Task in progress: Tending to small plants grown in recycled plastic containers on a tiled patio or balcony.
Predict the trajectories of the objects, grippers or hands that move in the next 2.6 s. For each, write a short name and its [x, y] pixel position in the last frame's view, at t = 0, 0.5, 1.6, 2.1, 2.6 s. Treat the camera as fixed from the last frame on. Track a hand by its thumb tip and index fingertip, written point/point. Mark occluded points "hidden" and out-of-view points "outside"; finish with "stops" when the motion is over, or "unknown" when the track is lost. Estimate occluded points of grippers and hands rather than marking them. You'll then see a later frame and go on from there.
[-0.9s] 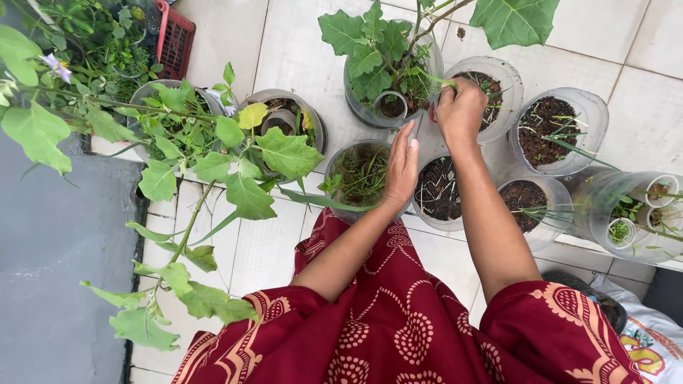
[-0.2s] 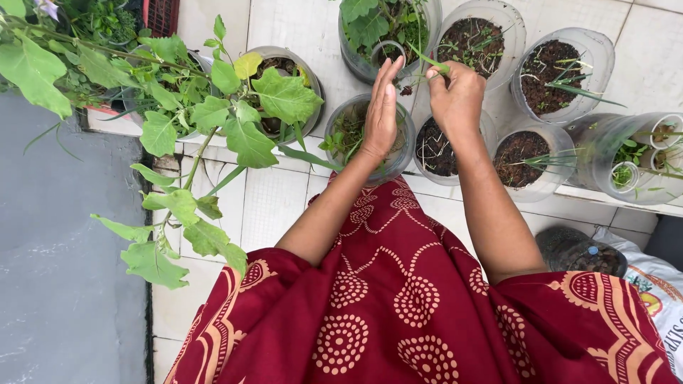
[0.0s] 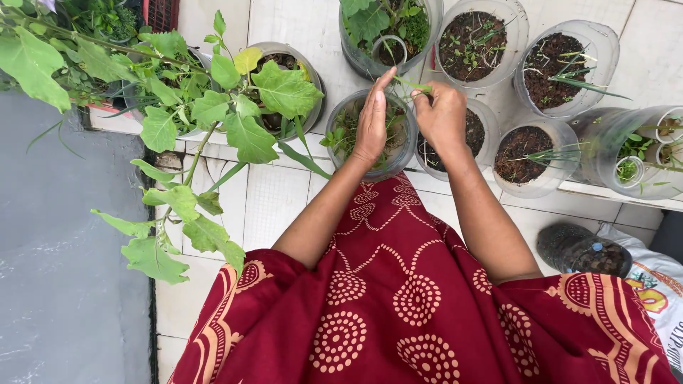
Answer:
small green plant sprig: [413, 85] [387, 125] [391, 95] hidden hidden
left hand: [378, 91]/[392, 69] [365, 115]/[373, 98] [373, 71]/[380, 58] [379, 28]/[387, 16] [383, 21]/[386, 7]
right hand: [416, 92]/[417, 92] [392, 141]/[391, 140] [393, 101]/[395, 89] [403, 39]/[406, 28] [398, 21]/[409, 9]

